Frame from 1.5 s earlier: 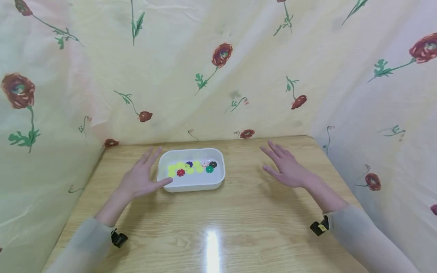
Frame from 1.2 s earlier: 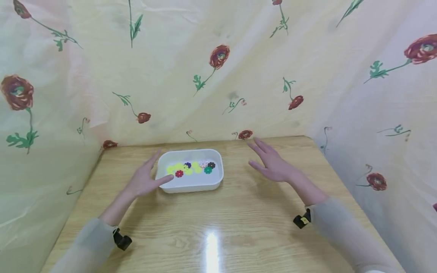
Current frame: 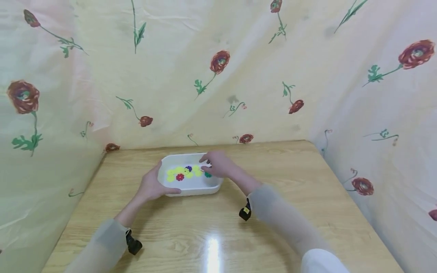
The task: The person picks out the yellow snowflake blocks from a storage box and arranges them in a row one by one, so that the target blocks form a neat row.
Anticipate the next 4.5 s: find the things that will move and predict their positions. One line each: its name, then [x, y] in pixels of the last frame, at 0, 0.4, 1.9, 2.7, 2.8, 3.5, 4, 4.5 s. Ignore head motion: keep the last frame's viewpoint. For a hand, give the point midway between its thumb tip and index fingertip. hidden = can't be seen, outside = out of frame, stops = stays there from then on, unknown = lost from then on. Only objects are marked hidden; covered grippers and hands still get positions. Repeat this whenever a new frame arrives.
yellow snowflake block: [198, 174] [197, 173] [199, 169] [215, 155] [219, 153] [228, 152] [229, 155] [228, 162]
right hand: [207, 165] [203, 173] [204, 171] [220, 157] [224, 154] [233, 154] [235, 156] [234, 162]

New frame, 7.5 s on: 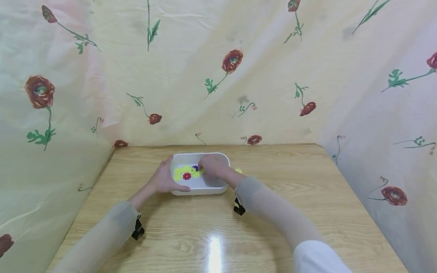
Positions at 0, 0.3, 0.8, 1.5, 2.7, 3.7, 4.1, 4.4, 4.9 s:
yellow snowflake block: [202, 171] [202, 172] [205, 164] [225, 151] [243, 155] [247, 167] [246, 170] stops
right hand: [209, 173] [209, 175] [209, 167] [229, 153] [249, 156] [254, 169] stops

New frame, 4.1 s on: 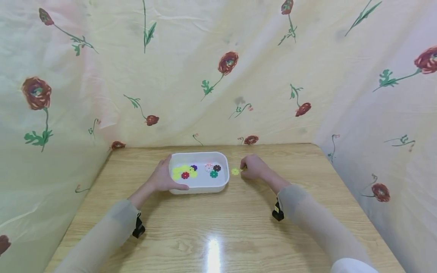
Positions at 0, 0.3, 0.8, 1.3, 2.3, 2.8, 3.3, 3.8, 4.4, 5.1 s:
yellow snowflake block: [190, 170] [190, 170] [190, 170] [190, 170] [190, 170] [190, 170] [189, 171] [188, 171] [201, 161] [223, 153]
right hand: [250, 172] [250, 172] [250, 172] [244, 155] [209, 159] [200, 169] [198, 171] [197, 173] [207, 164] [230, 156]

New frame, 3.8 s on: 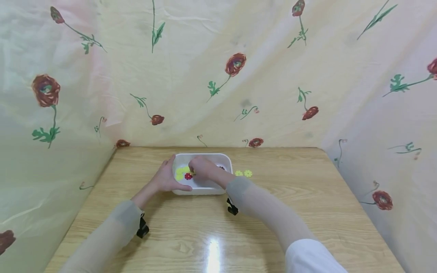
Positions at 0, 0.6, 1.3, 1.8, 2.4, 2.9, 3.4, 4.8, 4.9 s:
yellow snowflake block: [192, 172] [205, 163] [228, 155] [241, 156] [249, 159] [254, 162] [255, 168] [255, 172] [256, 173]
right hand: [200, 174] [211, 166] [235, 158] [249, 158] [257, 161] [261, 164] [263, 170] [262, 171] [259, 165]

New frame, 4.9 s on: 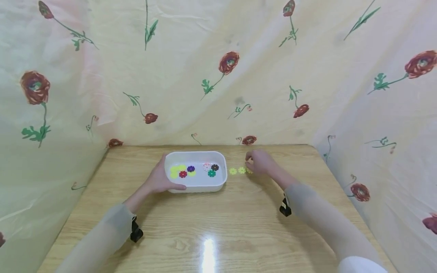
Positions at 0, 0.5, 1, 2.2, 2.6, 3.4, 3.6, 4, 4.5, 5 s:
yellow snowflake block: [192, 174] [192, 174] [192, 174] [191, 173] [195, 172] [226, 152] [231, 152] [242, 153] [250, 155] [256, 159]
right hand: [253, 162] [220, 159] [204, 173] [197, 176] [202, 174] [230, 154] [236, 153] [247, 154] [255, 156] [262, 161]

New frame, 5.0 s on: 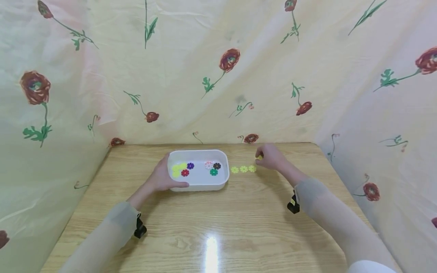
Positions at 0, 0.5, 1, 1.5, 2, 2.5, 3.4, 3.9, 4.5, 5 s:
yellow snowflake block: [258, 158] [261, 163] [261, 168] stops
right hand: [264, 160] [267, 165] [267, 169] [267, 170] [267, 170] [265, 154] [221, 147] [201, 156] [192, 165] [188, 169]

